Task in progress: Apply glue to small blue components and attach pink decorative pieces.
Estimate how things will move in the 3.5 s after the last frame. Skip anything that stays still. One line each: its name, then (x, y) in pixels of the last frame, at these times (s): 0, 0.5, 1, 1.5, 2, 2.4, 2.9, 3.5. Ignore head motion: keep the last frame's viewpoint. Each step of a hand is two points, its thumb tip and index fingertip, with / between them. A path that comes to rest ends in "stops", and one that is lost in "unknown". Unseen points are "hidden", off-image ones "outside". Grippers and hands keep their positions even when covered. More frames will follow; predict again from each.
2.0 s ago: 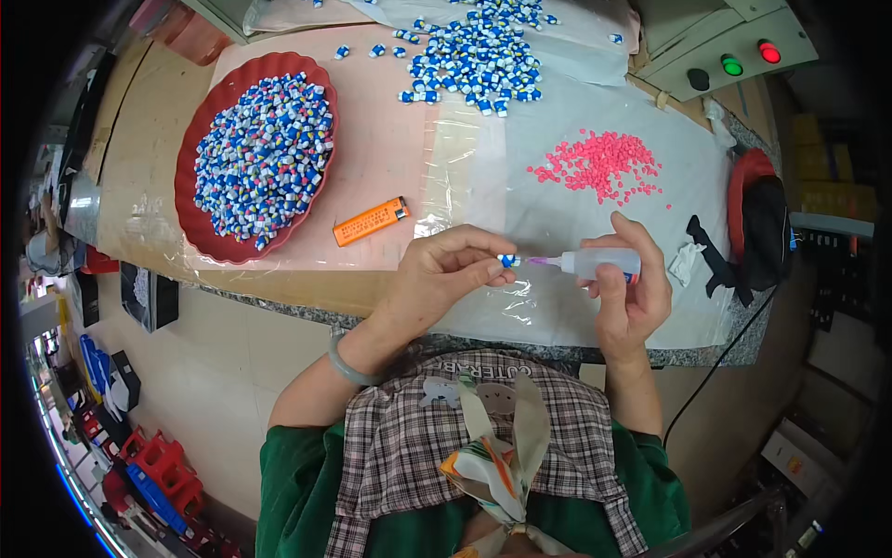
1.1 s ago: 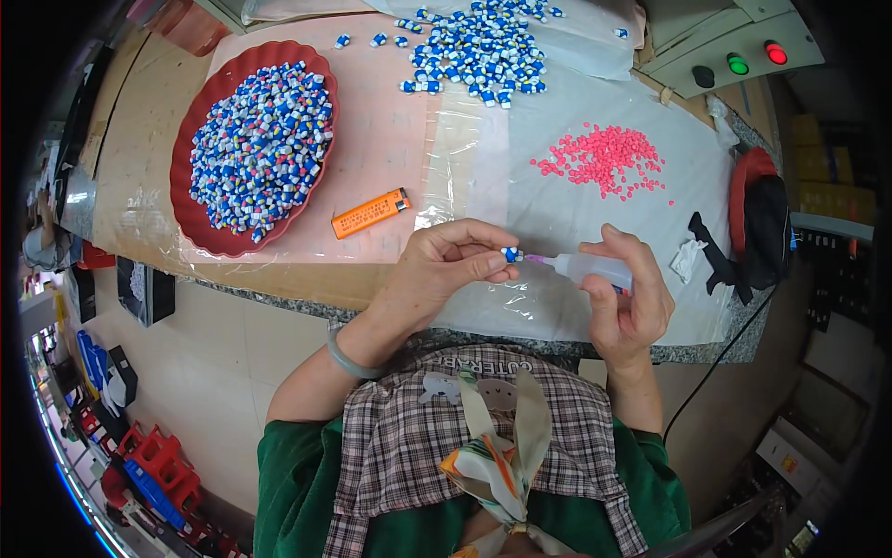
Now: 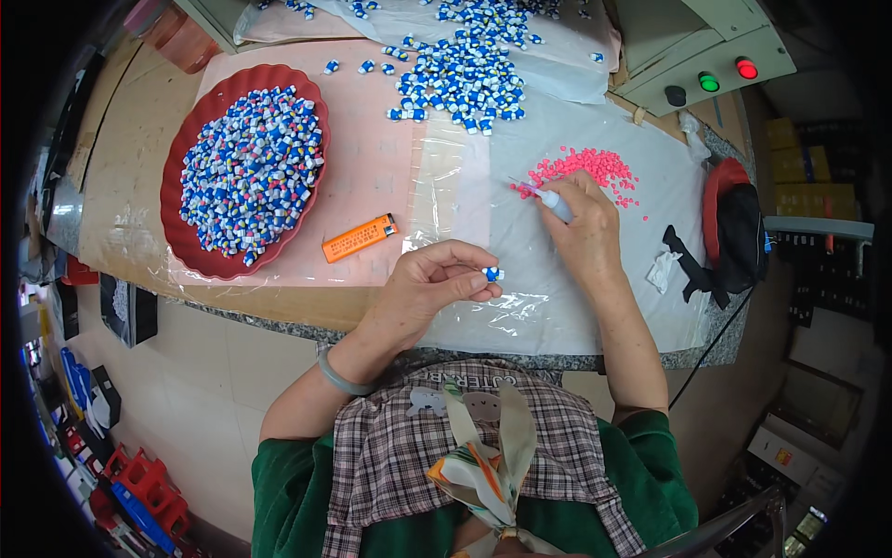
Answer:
small glue bottle with purple nozzle: (555, 204) (573, 226) (548, 262) (540, 264) (535, 277) (572, 252) (573, 259) (617, 241)
left hand: (481, 277)/(492, 262) (481, 274)/(495, 257) (490, 277)/(495, 260) (491, 279)/(497, 262) (487, 275)/(493, 257) (477, 185)/(491, 172) (482, 136)/(488, 126) (497, 206)/(502, 201)
right hand: (549, 202)/(552, 187) (537, 230)/(542, 228) (511, 272)/(522, 260) (505, 273)/(516, 257) (505, 272)/(520, 251) (534, 251)/(545, 237) (537, 255)/(549, 248) (613, 243)/(616, 223)

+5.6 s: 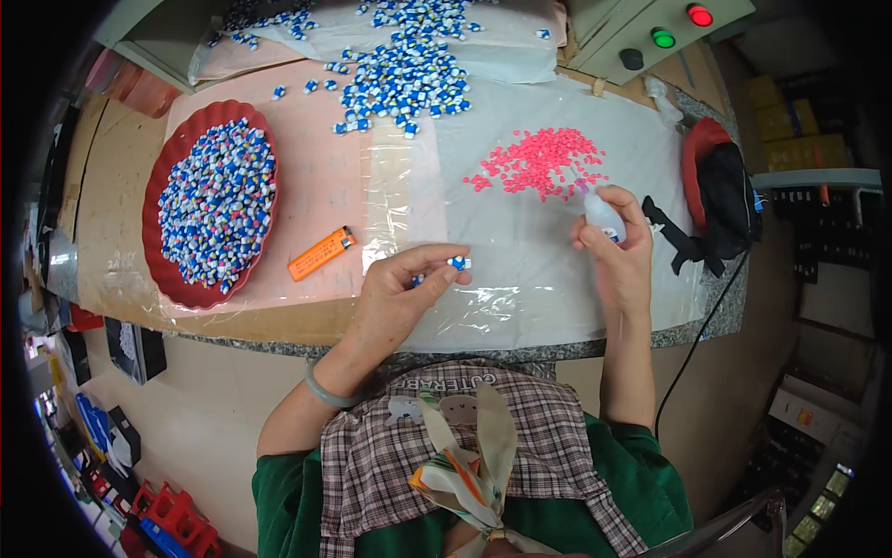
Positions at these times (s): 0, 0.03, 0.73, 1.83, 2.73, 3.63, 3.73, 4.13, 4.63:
small glue bottle with purple nozzle: (602, 216) (601, 215) (567, 209) (555, 252) (517, 261) (539, 250) (541, 251) (557, 239) (558, 212)
small blue and white component: (417, 280) (417, 279) (421, 278) (427, 282) (436, 284) hidden hidden hidden hidden
small blue and white component: hidden hidden hidden hidden hidden (354, 139) (375, 164) (456, 245) (470, 261)
left hand: (455, 270)/(466, 251) (453, 271)/(464, 252) (456, 274)/(467, 254) (463, 278)/(472, 257) (465, 277)/(473, 254) (357, 145)/(343, 135) (377, 173)/(367, 164) (449, 250)/(464, 235) (465, 274)/(470, 254)
right hand: (585, 226)/(599, 200) (584, 224)/(598, 201) (565, 213)/(556, 195) (518, 265)/(533, 255) (482, 268)/(496, 248) (505, 253)/(514, 243) (521, 250)/(525, 236) (539, 247)/(541, 221) (553, 218)/(560, 191)

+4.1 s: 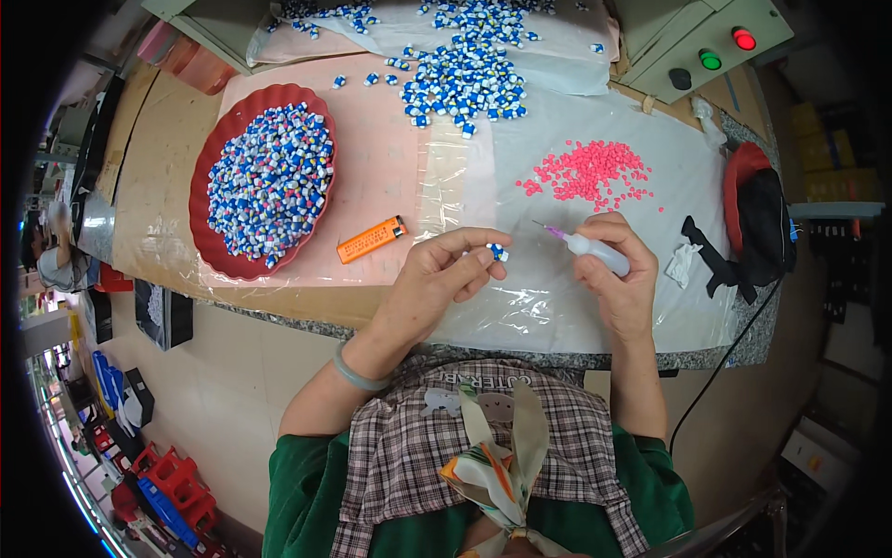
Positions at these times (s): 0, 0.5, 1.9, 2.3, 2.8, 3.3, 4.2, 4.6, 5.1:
small glue bottle with purple nozzle: (595, 252) (597, 227) (573, 218) (602, 206) (603, 208) (598, 217) (595, 230) (595, 267) (582, 297)
small blue and white component: (498, 251) (510, 267) (512, 250) (510, 246) (515, 247) (511, 263) (486, 256) (489, 271) (494, 279)
left hand: (491, 255)/(506, 242) (504, 280)/(510, 261) (507, 261)/(516, 245) (507, 260)/(516, 245) (511, 262)/(520, 247) (509, 277)/(518, 261) (481, 267)/(492, 246) (481, 277)/(496, 257) (488, 288)/(498, 265)
right hand: (578, 259)/(581, 234) (591, 233)/(600, 206) (596, 201)/(576, 184) (624, 194)/(600, 172) (623, 197)/(598, 175) (622, 203)/(595, 183) (616, 211)/(595, 193) (621, 256)/(602, 224) (588, 301)/(607, 248)

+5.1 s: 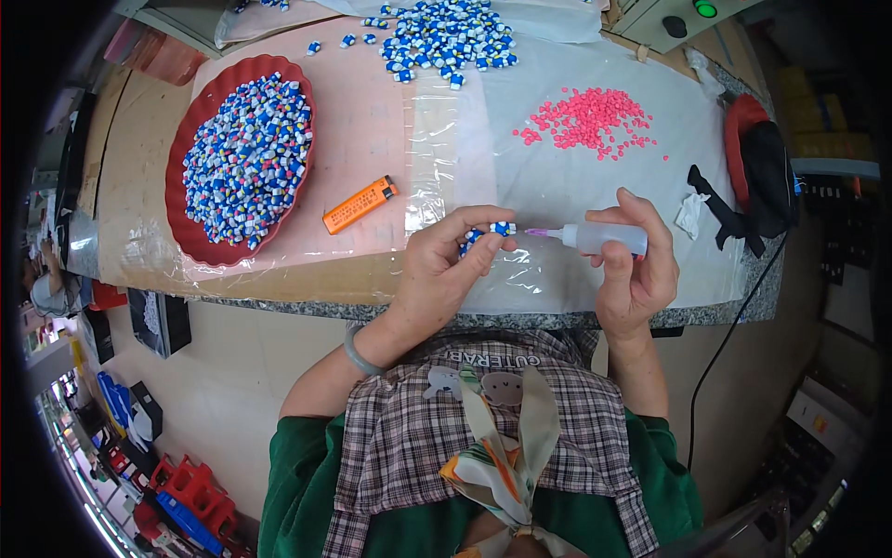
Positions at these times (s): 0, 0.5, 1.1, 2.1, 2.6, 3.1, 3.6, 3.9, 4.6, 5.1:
small glue bottle with purple nozzle: (605, 239) (594, 241) (590, 246) (617, 170) (602, 189) (560, 229) (560, 236) (558, 228) (577, 217) (584, 212)
left hand: (497, 238)/(506, 214) (497, 239)/(510, 216) (497, 241)/(510, 218) (503, 242)/(515, 219) (501, 240)/(515, 219) (503, 240)/(508, 221) (505, 240)/(512, 217) (504, 246)/(508, 223) (494, 210)/(505, 205) (486, 92)/(476, 82)
right hand: (612, 242)/(626, 186) (594, 247)/(614, 191) (575, 255)/(607, 198) (606, 165)/(616, 156) (576, 191)/(577, 190) (522, 233)/(526, 232) (520, 234)/(528, 237) (521, 236)/(530, 235) (533, 229)/(550, 210) (547, 217)/(556, 206)

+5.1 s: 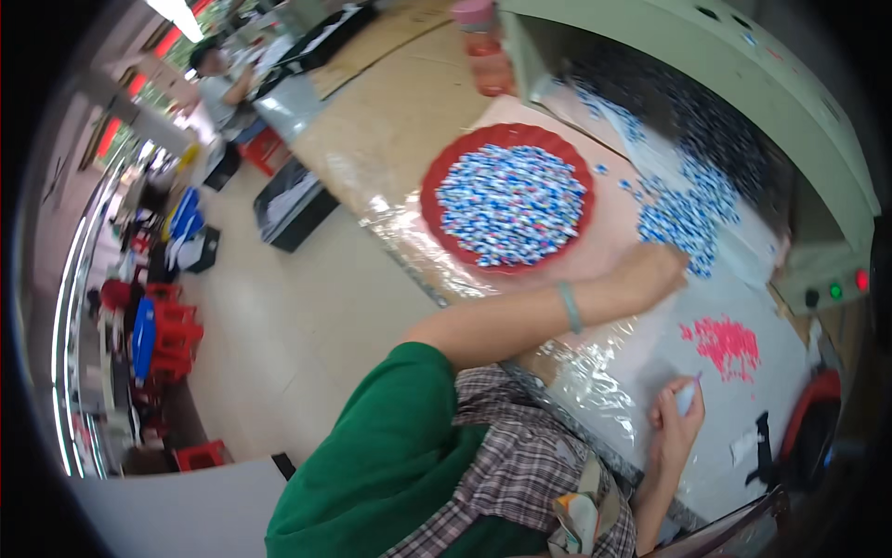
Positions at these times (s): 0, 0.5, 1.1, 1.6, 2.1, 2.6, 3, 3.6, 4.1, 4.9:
small glue bottle with purple nozzle: (684, 398) (692, 397) (711, 392) (702, 404) (692, 406) (688, 407) (719, 392) (692, 333) (697, 337) (677, 390)
left hand: (677, 282)/(674, 270) (676, 304)/(679, 297) (645, 351)/(655, 360) (638, 372)/(650, 362) (637, 376)/(650, 366) (637, 375)/(651, 366) (632, 368)/(646, 360) (632, 373)/(645, 365) (633, 373)/(645, 367) (630, 382)/(648, 371)
right hand: (661, 388)/(670, 384) (674, 390)/(684, 382) (706, 389)/(721, 375) (707, 402)/(727, 376) (690, 407)/(719, 382) (671, 405)/(710, 384) (704, 393)/(721, 377) (685, 332)/(693, 321) (680, 334)/(683, 330) (648, 385)/(660, 378)

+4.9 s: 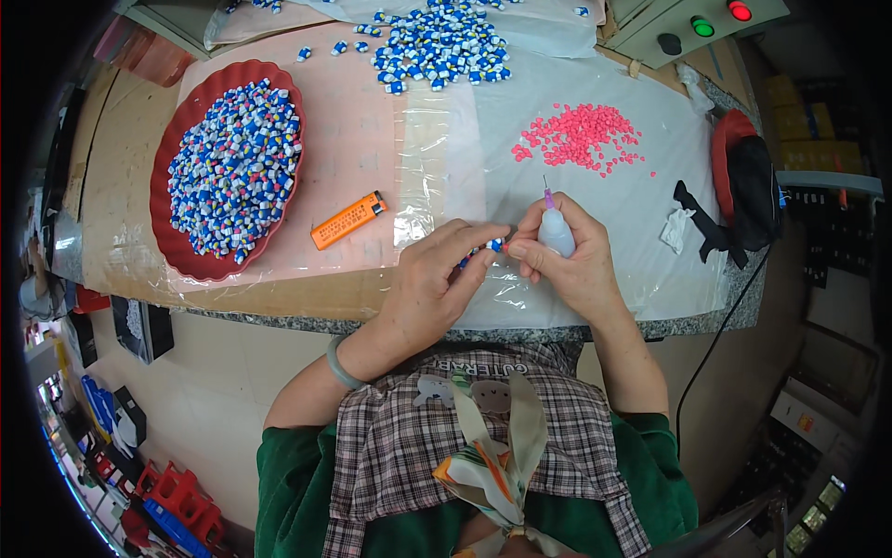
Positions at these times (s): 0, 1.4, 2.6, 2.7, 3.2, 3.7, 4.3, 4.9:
small glue bottle with purple nozzle: (555, 230) (564, 225) (556, 224) (556, 225) (557, 227) (555, 220) (574, 213) (593, 220)
small blue and white component: hidden hidden hidden hidden hidden (438, 134) (485, 189) (484, 232)
bunch of blue and white components: (443, 49) (443, 49) (429, 36) (430, 40) (413, 81) (420, 99) stops
left hand: (486, 257)/(501, 231) (234, 150)/(242, 121) (508, 74)/(512, 41) (514, 78)/(515, 47) (455, 127)/(467, 110) (423, 160)/(431, 148) (477, 198)/(489, 186) (479, 245)/(483, 220)
right hand: (513, 246)/(523, 228) (532, 222)/(536, 206) (526, 225)/(530, 212) (525, 227)/(529, 212) (524, 228)/(530, 212) (524, 222)/(529, 209) (576, 208)/(572, 180) (590, 218)/(601, 178)

